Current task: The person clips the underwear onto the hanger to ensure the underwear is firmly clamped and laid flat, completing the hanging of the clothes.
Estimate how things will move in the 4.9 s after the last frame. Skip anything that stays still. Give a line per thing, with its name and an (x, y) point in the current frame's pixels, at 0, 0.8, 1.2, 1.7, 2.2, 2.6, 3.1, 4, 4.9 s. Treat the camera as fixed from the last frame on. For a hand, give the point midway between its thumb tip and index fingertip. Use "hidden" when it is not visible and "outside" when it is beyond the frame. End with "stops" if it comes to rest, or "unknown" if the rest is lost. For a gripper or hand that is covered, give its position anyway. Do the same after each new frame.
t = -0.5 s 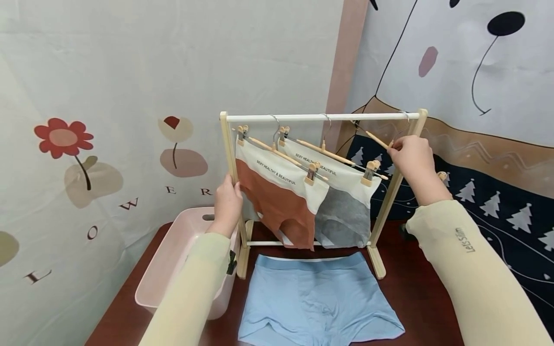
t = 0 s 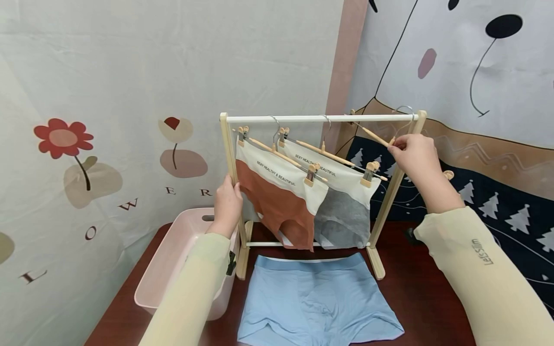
wooden clip hanger: (397, 150) (396, 173) (397, 195) (396, 224) (395, 248) (390, 261) (383, 271) (318, 262) (308, 257)
left hand: (228, 182) (228, 181) (229, 182) (229, 182) (229, 181) (226, 177) (238, 216) (249, 265) (250, 263)
right hand: (384, 146) (387, 172) (388, 194) (389, 224) (387, 245) (381, 258) (373, 268) (311, 255) (304, 249)

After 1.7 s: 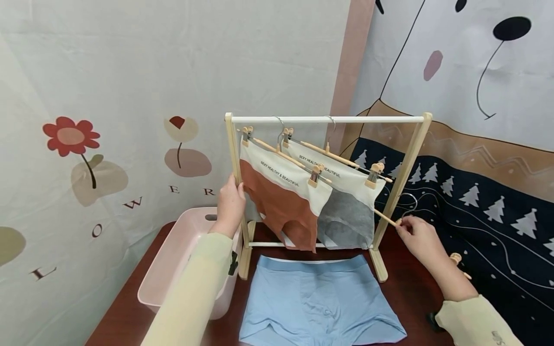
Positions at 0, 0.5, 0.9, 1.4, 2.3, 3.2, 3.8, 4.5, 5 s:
wooden clip hanger: (400, 227) (398, 250) (393, 264) (386, 274) (320, 264) (310, 259) stops
left hand: (233, 182) (232, 181) (230, 177) (242, 216) (251, 265) stops
right hand: (392, 227) (390, 247) (384, 261) (376, 270) (314, 256) (306, 250) (299, 252) (264, 252) (262, 253)

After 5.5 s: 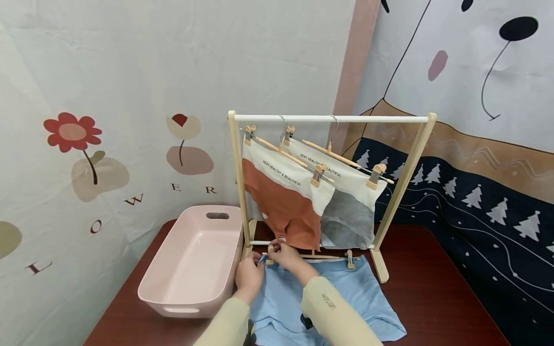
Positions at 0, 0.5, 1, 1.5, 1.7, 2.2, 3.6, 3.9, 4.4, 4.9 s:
light blue boxer briefs: (322, 300) (311, 301) (311, 300) (312, 300) (311, 300) (310, 301) (318, 299) (320, 299) stops
left hand: (254, 260) (256, 259) (255, 261) (257, 260) (257, 259) (255, 261) (259, 259) (284, 263) (315, 259) (320, 260)
right hand: (261, 251) (265, 250) (266, 251) (266, 251) (265, 251) (262, 253) (354, 285) stops

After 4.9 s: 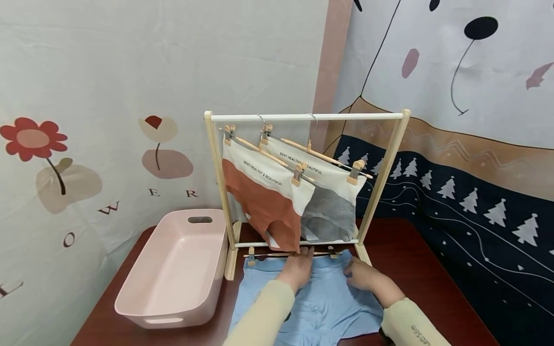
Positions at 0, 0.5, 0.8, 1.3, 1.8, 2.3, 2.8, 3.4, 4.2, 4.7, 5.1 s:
left hand: (305, 258) (311, 259) (316, 255) (320, 258) (323, 259) (327, 254) (326, 249) (327, 246) (325, 242) stops
right hand: (339, 279) (339, 279) (339, 279) (339, 279) (339, 278) (339, 278) (342, 266) (341, 257) (336, 268) stops

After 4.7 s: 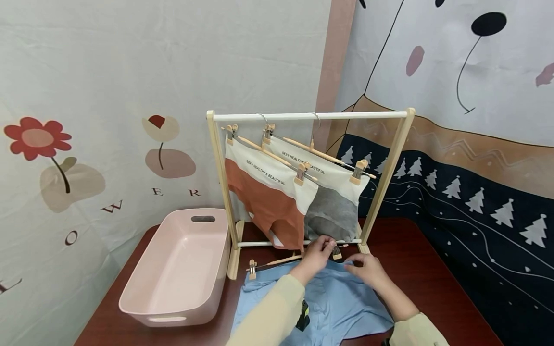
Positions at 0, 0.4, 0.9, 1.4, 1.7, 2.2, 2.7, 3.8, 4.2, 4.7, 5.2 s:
light blue boxer briefs: (314, 300) (314, 299) (313, 298) (314, 299) (313, 299) (313, 299) (313, 300) (305, 298) stops
left hand: (327, 242) (326, 245) (326, 244) (326, 244) (326, 245) (327, 245) (324, 250) (257, 271) (259, 263) stops
right hand: (338, 266) (336, 265) (335, 264) (334, 264) (334, 262) (334, 255) (333, 257) (337, 258) (336, 253) (325, 260) (324, 260)

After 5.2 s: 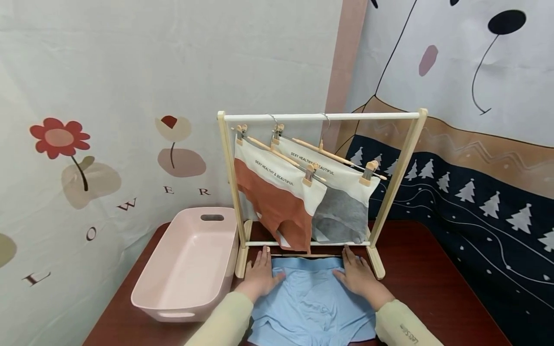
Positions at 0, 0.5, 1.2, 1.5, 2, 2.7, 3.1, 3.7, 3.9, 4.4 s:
light blue boxer briefs: (309, 298) (306, 299) (310, 299) (311, 298) (310, 300) (327, 302) (333, 302) (348, 295) (357, 292) (379, 266)
wooden clip hanger: (308, 255) (308, 256) (308, 255) (308, 255) (316, 257) (346, 261) (353, 263) (368, 251) (376, 247) (379, 214)
left hand: (268, 263) (250, 248) (227, 182) (229, 186) stops
right hand: (332, 261) (317, 256) (304, 256) (301, 255) (311, 258) (341, 262) (347, 262) (364, 250) (370, 246) (373, 212)

